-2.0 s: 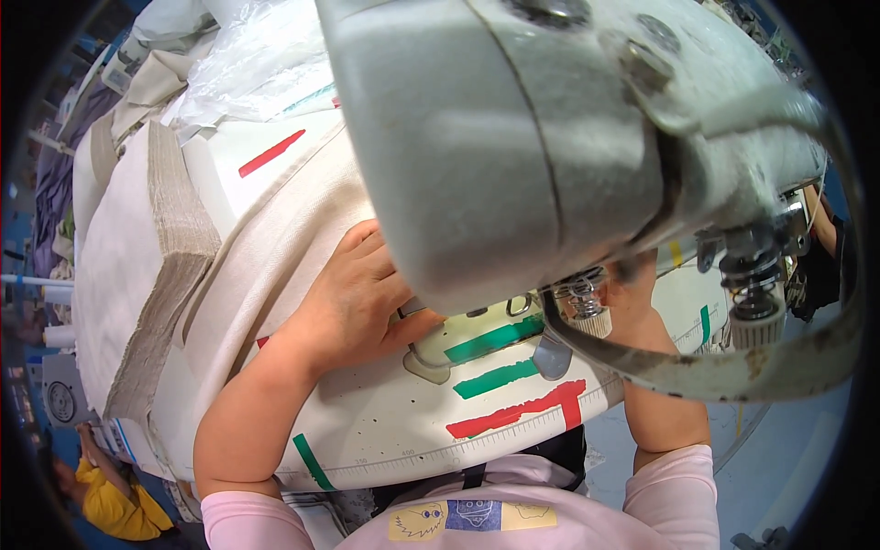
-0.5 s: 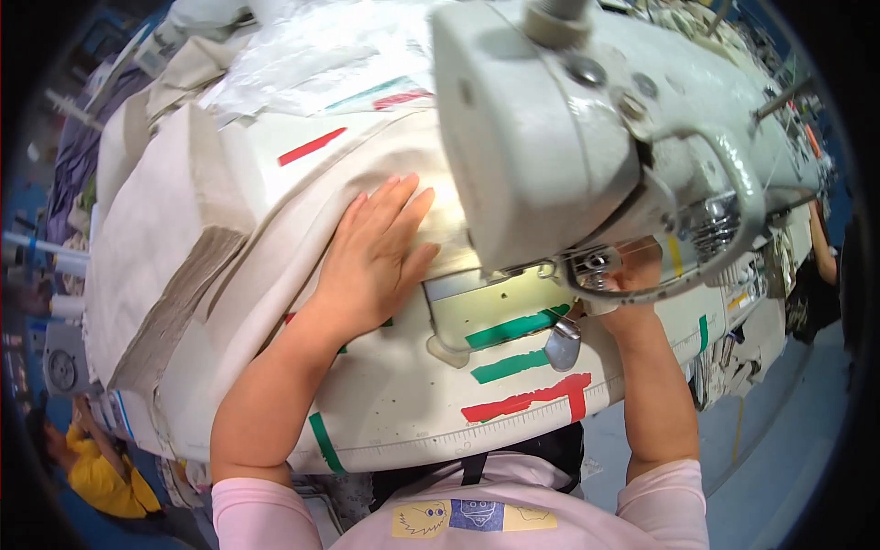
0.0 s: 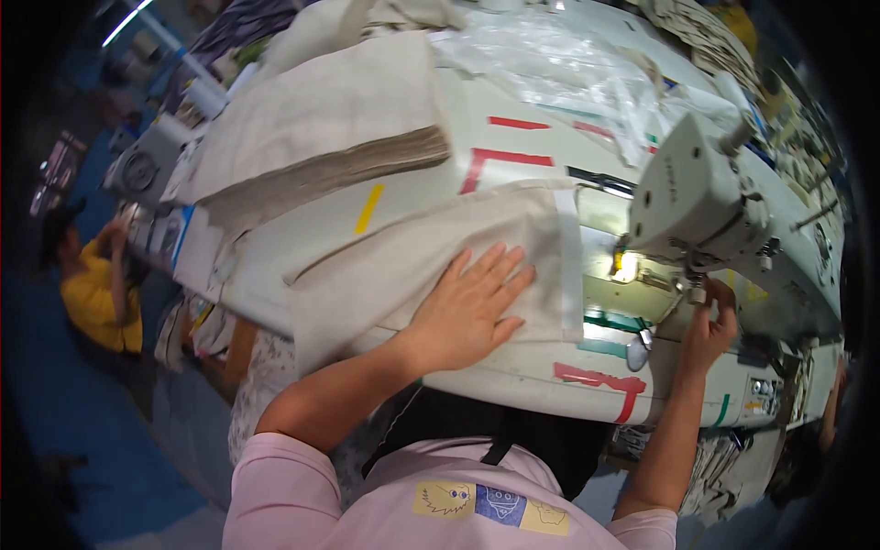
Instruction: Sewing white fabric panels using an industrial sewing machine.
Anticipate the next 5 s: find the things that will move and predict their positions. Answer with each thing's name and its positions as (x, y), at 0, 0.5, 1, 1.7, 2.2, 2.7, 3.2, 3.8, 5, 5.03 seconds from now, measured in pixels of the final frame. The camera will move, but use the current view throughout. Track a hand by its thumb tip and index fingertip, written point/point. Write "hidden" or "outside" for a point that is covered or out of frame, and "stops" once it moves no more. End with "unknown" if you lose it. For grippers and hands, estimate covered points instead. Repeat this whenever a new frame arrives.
beige fabric panel with white trim: (433, 268) (403, 309) (336, 359) (276, 468) (230, 409) (292, 450) (277, 462) (270, 466) hidden hidden
left hand: (512, 320)/(527, 267) (448, 383)/(464, 352) (303, 380)/(307, 370) (243, 502)/(245, 494) (189, 459)/(190, 454) (308, 479)/(292, 464) (312, 437)/(307, 432) (306, 445)/(299, 439) (389, 395)/(389, 384) (403, 395)/(404, 385)
right hand: (704, 287)/(702, 288) (504, 396)/(511, 364) (414, 432)/(398, 433) (321, 435)/(329, 431) (288, 380)/(303, 395) (364, 406)/(366, 411) (335, 414)/(338, 424) (289, 429)/(314, 440) (463, 467)/(482, 466) (479, 469)/(497, 468)

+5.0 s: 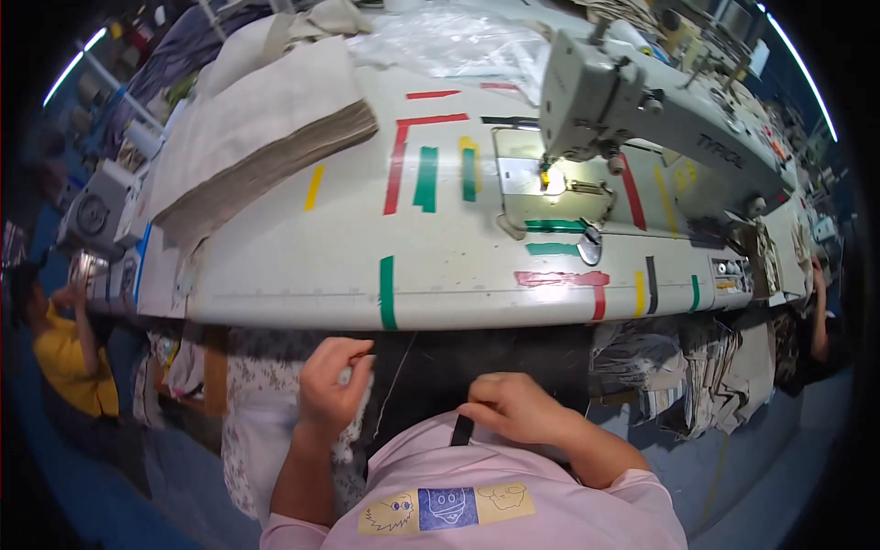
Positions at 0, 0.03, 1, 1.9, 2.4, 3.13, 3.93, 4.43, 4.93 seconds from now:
beige fabric panel: (254, 124) (254, 124) (269, 100) (245, 94) (250, 91) (339, 146) (387, 180) (389, 174) (376, 169)
left hand: (368, 356)/(366, 343) (381, 351)/(380, 339) (319, 120)/(317, 108) (308, 94)/(309, 93) (310, 92)/(308, 91) (418, 225)/(416, 223) (475, 291)/(482, 278) (467, 278)/(467, 275) (424, 260)/(425, 244)
right hand: (462, 413)/(482, 409) (480, 410)/(498, 406) (586, 383)/(592, 362) (579, 383)/(584, 364) (575, 385)/(581, 369) (569, 389)/(579, 378) (536, 394)/(539, 368) (513, 292)/(516, 277) (451, 284)/(446, 252)

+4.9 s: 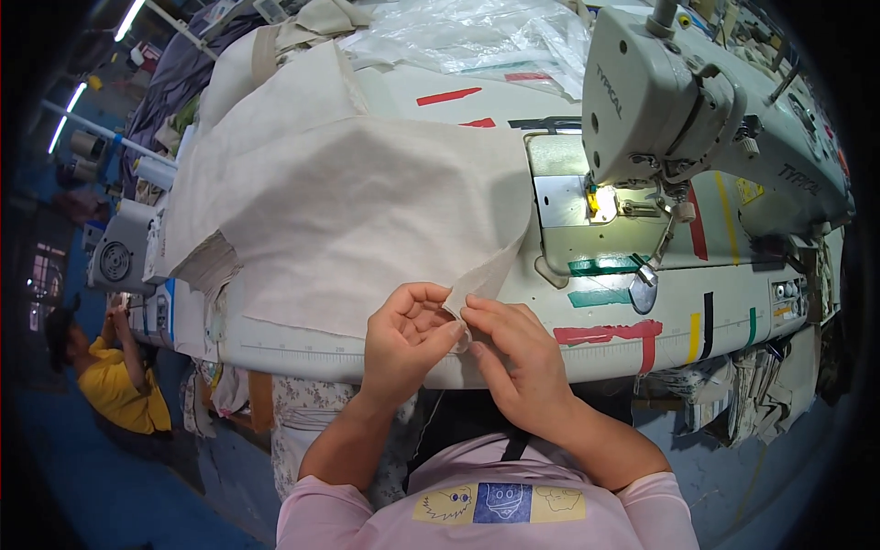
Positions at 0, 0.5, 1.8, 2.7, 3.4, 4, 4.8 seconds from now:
beige fabric panel: (378, 227) (373, 228) (375, 227) (328, 159) (424, 314) (446, 308) (479, 355)
beige fabric panel: hidden hidden hidden (360, 266) (360, 266) (311, 193) (289, 151)
left hand: (450, 317)/(451, 295) (444, 317)/(437, 296) (438, 331)/(433, 304) (175, 185)/(181, 175) (274, 411)/(275, 381) (281, 189)/(275, 176) (469, 367)/(452, 298)
right hand: (479, 345)/(472, 311) (475, 345)/(476, 311) (515, 331)/(486, 295) (494, 111)/(491, 117) (611, 393)/(600, 371) (613, 394)/(605, 371) (614, 403)/(607, 374)

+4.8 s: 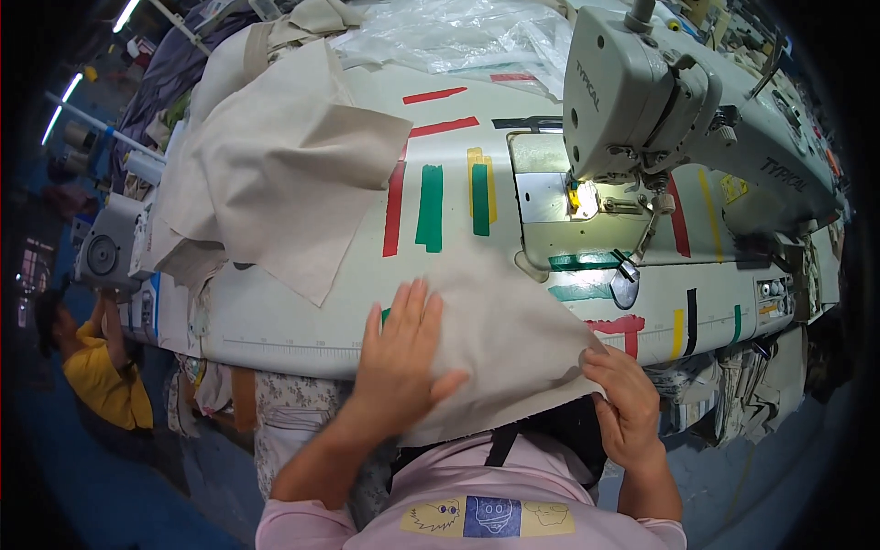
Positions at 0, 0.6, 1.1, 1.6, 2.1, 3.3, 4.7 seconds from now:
beige fabric panel: (461, 351) (440, 298) (449, 282) (447, 268) (448, 270) (442, 275) (427, 293)
left hand: (451, 363)/(433, 294) (459, 273)/(468, 215) (525, 195)/(540, 182) (520, 187)/(518, 184) (519, 186)/(525, 178) (550, 293)/(565, 227) (529, 62)/(529, 74)
right hand: (598, 399)/(589, 369) (571, 404)/(564, 375) (582, 363)/(586, 338) (561, 303)/(574, 267) (567, 312)/(563, 271) (573, 363)/(576, 317) (589, 365)/(587, 320)

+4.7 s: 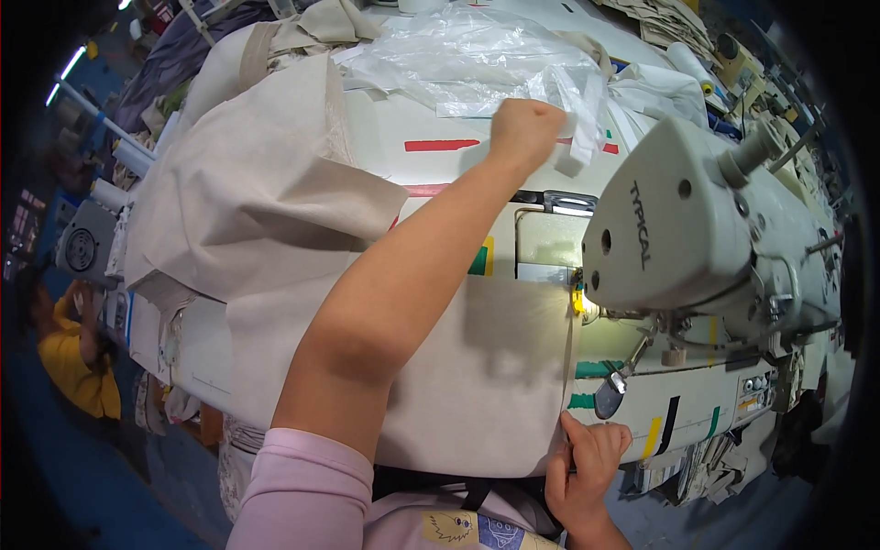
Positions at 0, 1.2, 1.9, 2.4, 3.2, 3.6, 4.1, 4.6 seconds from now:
beige fabric panel: (406, 364) (434, 368) (427, 359) (426, 359) (420, 347) stops
white tape strip: (584, 137) (558, 423) (548, 411) (548, 409) (554, 408) stops
left hand: (558, 117)/(555, 129) (540, 359)/(564, 343) (533, 358)/(560, 349) (536, 359)/(562, 350) (534, 357)/(564, 333) (528, 355)/(560, 329) (533, 360)/(556, 338) (533, 356)/(554, 339)
right hand: (560, 456)/(566, 416) (538, 454)/(570, 414) (536, 468)/(545, 442) (536, 468)/(545, 440) (541, 463)/(553, 436) (542, 459)/(555, 432) (537, 461)/(546, 438) (537, 461)/(547, 439)

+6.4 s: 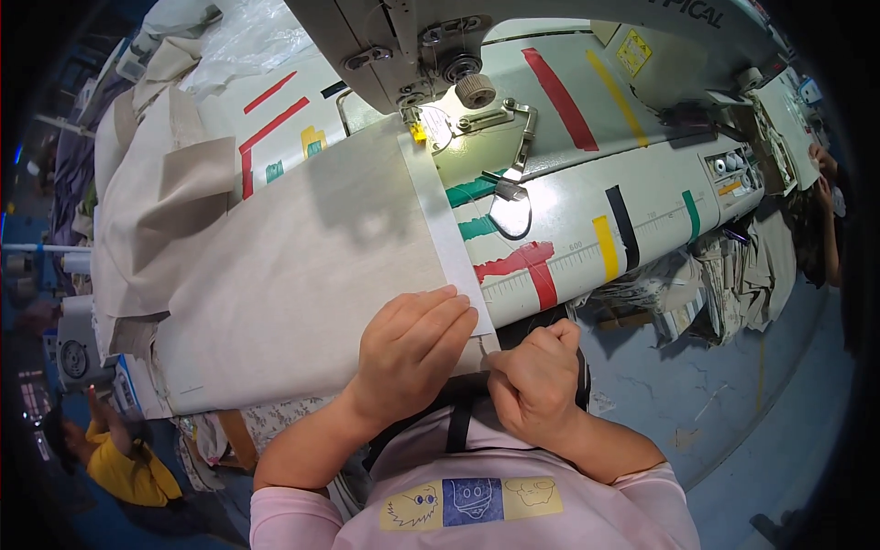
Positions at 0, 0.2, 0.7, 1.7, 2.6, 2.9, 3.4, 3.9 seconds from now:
beige fabric panel: (316, 275) (319, 273) (314, 272) (298, 251) (264, 200) (249, 193) (231, 204) (227, 198)
white tape strip: (447, 234) (448, 235) (447, 222) (454, 226) (437, 212) hidden hidden hidden
left hand: (456, 332)/(475, 316) (458, 334)/(476, 316) (458, 341)/(479, 320) (436, 285)/(456, 227) (404, 239)/(424, 193) (406, 226)/(423, 198) (391, 218)/(406, 189) (394, 193)/(413, 161)
right hand: (495, 368)/(495, 369) (494, 367)/(496, 368) (509, 352)/(489, 327) (502, 325)/(491, 306) (480, 269)/(455, 234) (480, 264)/(455, 230) (454, 247)/(441, 212) (450, 246)/(435, 204)

